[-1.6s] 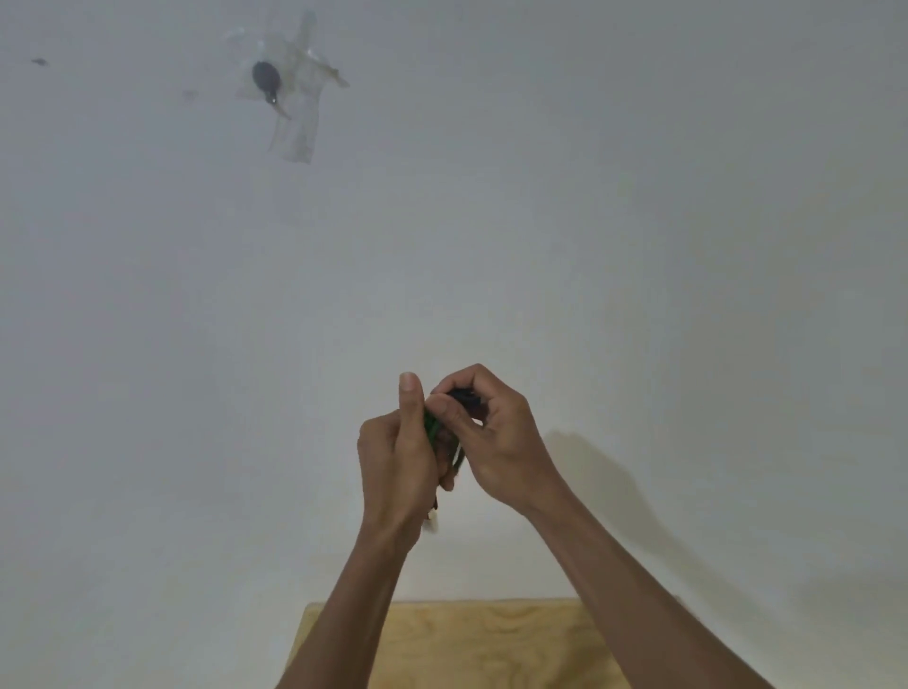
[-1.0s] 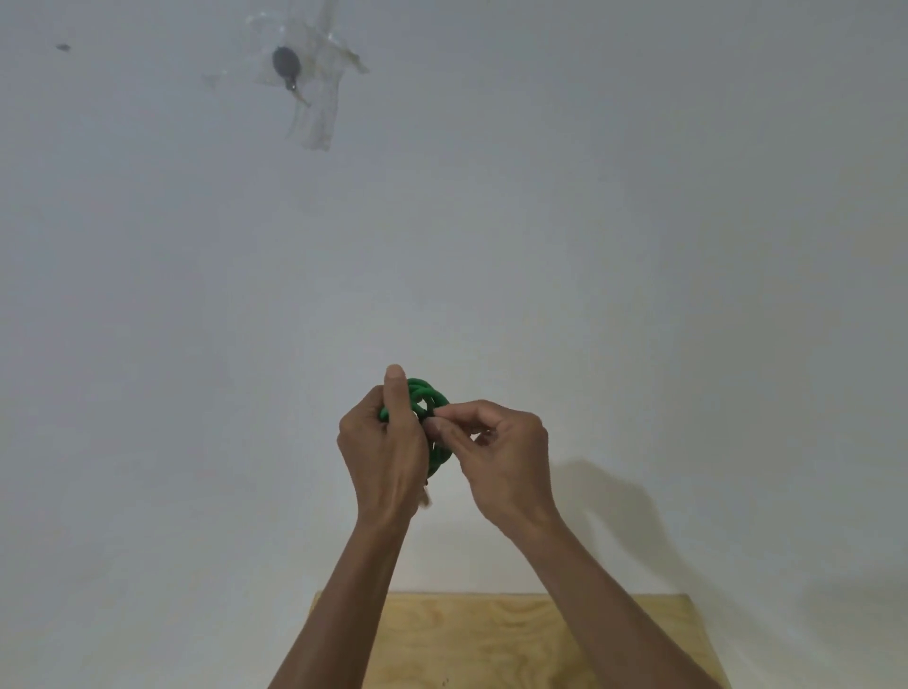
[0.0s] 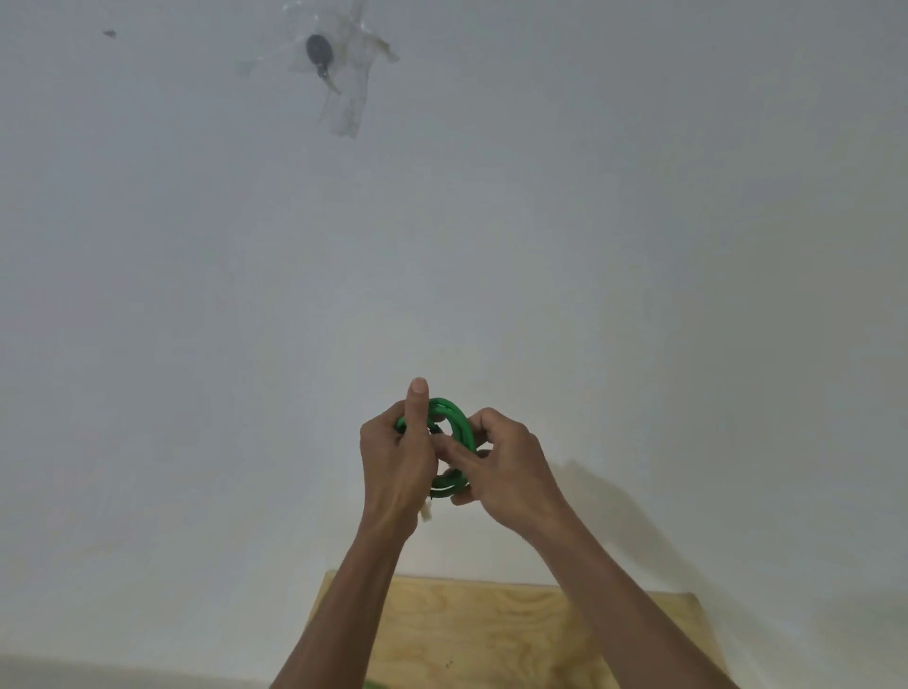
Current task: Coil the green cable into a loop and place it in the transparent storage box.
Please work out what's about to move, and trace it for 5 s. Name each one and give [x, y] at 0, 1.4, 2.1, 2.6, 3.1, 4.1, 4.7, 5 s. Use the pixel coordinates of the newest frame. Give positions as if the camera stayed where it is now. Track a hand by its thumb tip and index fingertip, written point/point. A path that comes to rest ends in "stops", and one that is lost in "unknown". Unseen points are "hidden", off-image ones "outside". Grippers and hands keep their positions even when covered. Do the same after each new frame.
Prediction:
green cable: [440, 446] [436, 543] [419, 684] outside outside stops
green cable: hidden outside outside outside outside outside [445, 493] [456, 484]
left hand: [417, 377]/[447, 429] [407, 495]/[428, 521] [349, 643]/[353, 628] outside outside [401, 680]/[401, 671] [378, 491]/[381, 503] [405, 467]/[423, 471]
right hand: [432, 435]/[456, 446] [433, 518]/[433, 494] [427, 657]/[439, 633] outside outside outside [480, 528]/[480, 502] [382, 608]/[395, 557]

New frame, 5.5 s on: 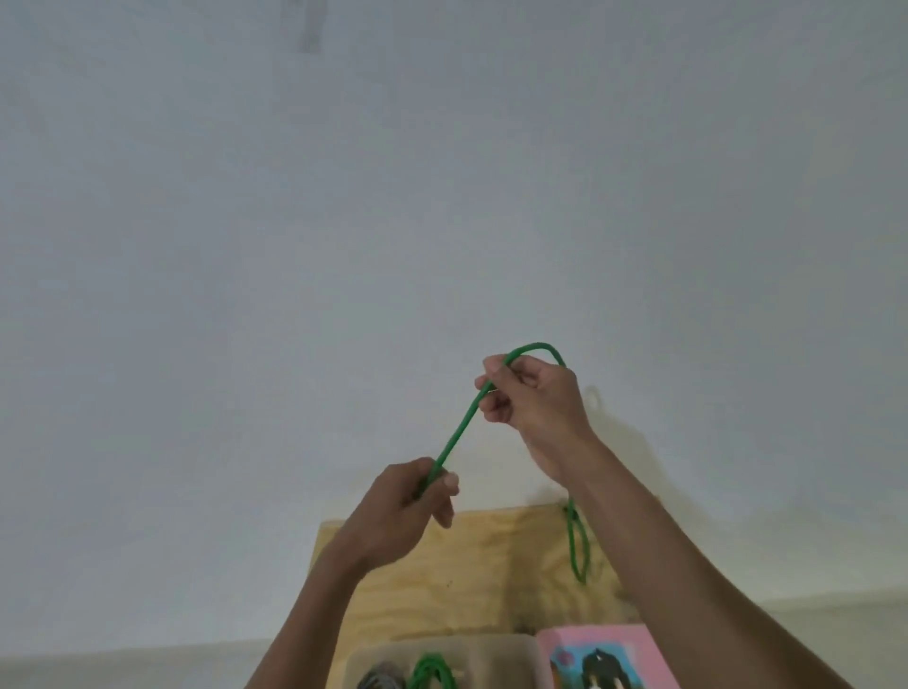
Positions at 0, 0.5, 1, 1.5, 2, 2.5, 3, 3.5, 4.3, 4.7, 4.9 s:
green cable: [528, 348] [526, 486] [503, 464] [481, 470] [482, 339] [483, 343] [438, 321] [480, 340] [446, 341] [486, 341] [462, 316]
left hand: [452, 474]/[451, 500] [453, 401]/[467, 438] [458, 411]/[476, 431] [424, 309]/[451, 312] [444, 324]/[461, 369] [486, 289]/[507, 320] [446, 271]/[462, 292] [463, 271]/[502, 341] [452, 313]/[455, 359] [491, 280]/[515, 334] [461, 259]/[483, 301]
right hand: [486, 366]/[480, 374] [472, 401]/[441, 371] [421, 355]/[419, 344] [428, 402]/[421, 423] [460, 353]/[462, 342] [467, 345]/[476, 361] [459, 378]/[451, 373] [470, 297]/[479, 286] [478, 352]/[457, 335] [476, 340]/[477, 358] [458, 380]/[446, 401]

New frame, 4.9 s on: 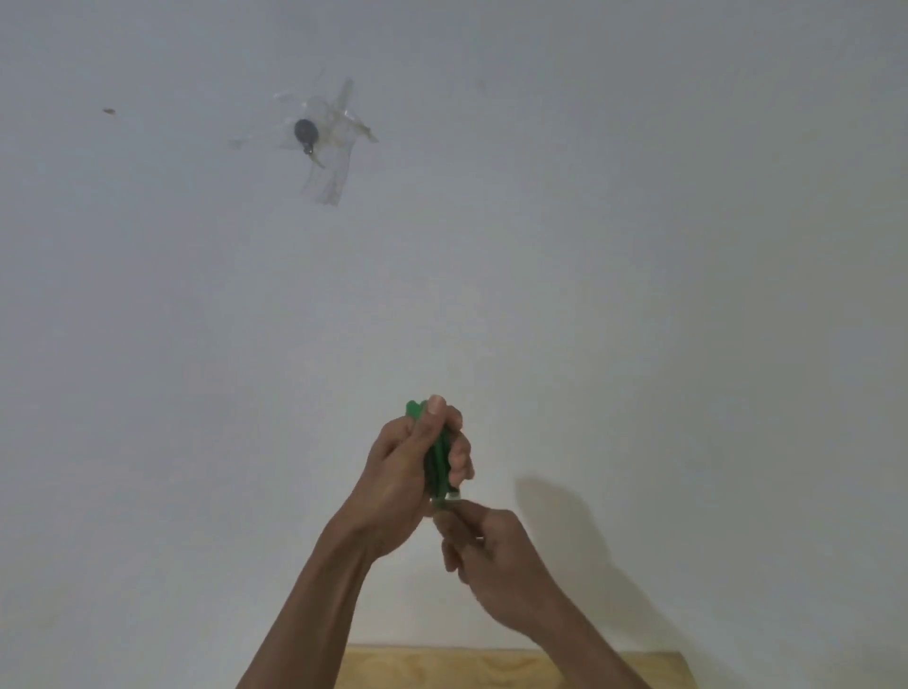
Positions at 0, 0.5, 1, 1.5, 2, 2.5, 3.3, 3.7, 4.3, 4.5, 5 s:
green cable: [437, 455] [438, 512] [420, 512] [457, 506] [421, 487] [433, 495] [463, 507] [466, 531] [497, 643] outside outside
left hand: [442, 395]/[463, 436] [454, 438]/[462, 527] [421, 429]/[434, 527] [423, 420]/[454, 485] [378, 416]/[399, 484] [407, 413]/[421, 475] [459, 445]/[466, 485] [456, 482]/[467, 498] [466, 592]/[498, 606] [435, 647]/[447, 655] outside
right hand: [437, 513]/[420, 537] [453, 488]/[467, 475] [441, 494]/[441, 488] [440, 463]/[445, 457] [434, 476]/[427, 471] [430, 478]/[425, 477] [453, 489]/[472, 483] [464, 503]/[465, 497] [503, 618]/[502, 589] [488, 684]/[488, 655] outside

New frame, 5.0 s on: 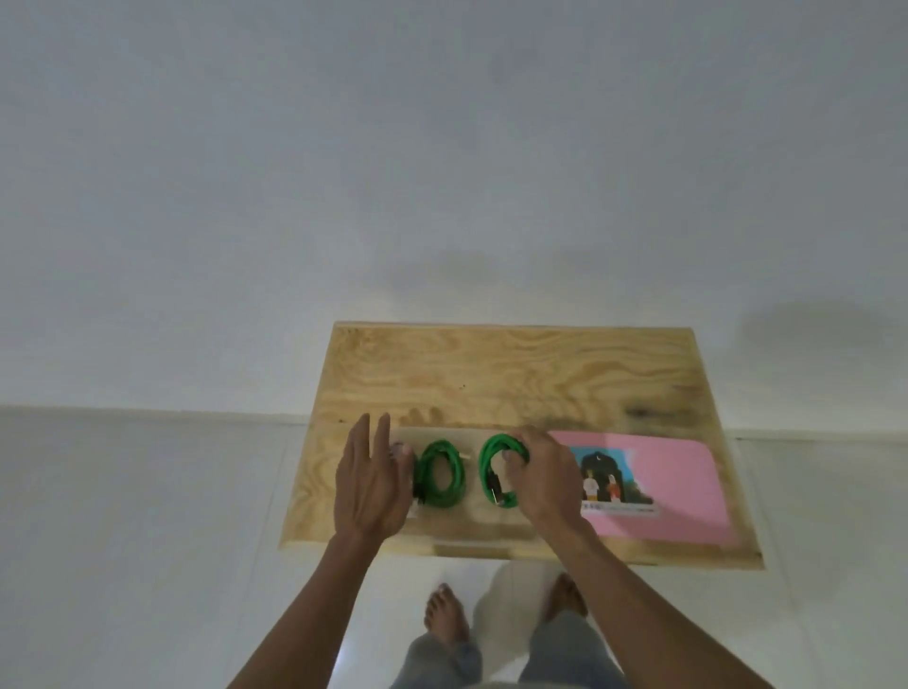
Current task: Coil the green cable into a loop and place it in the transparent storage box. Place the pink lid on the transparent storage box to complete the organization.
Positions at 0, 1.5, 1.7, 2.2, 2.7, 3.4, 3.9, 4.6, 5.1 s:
green cable: [504, 470] [484, 475] [484, 475] [484, 475] [484, 475] hidden hidden hidden hidden
pink lid with picture sticker: [636, 487] [636, 487] [636, 487] [643, 481] [690, 449] [452, 452] [449, 486] stops
left hand: [404, 446]/[382, 417] [590, 429]/[565, 399] [626, 459]/[600, 433] [642, 496]/[594, 447] [687, 453]/[613, 415] [438, 450]/[365, 417] [426, 503]/[368, 457] [425, 502]/[368, 452] [415, 499]/[383, 459]
right hand: [509, 452]/[509, 435] [694, 441]/[690, 423] [723, 467]/[729, 445] [721, 500]/[736, 458] [755, 463]/[786, 436] [505, 455]/[545, 420] [498, 490]/[539, 454] [501, 502]/[525, 463] [493, 500]/[523, 466]

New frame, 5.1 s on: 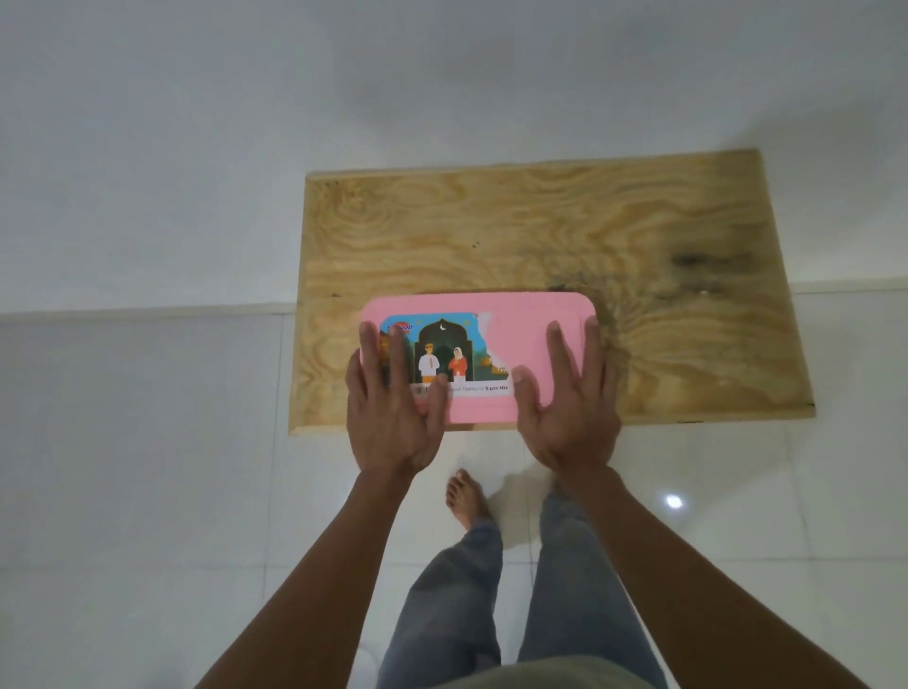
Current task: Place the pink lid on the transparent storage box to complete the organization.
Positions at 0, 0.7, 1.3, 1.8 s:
pink lid with picture sticker: [478, 358] [478, 266] [478, 214] [480, 201]
left hand: [436, 375]/[393, 334] [441, 259]/[390, 220] [446, 183]/[404, 156] [438, 184]/[400, 145]
right hand: [527, 370]/[561, 329] [524, 252]/[564, 213] [524, 178]/[556, 143] [530, 179]/[564, 136]

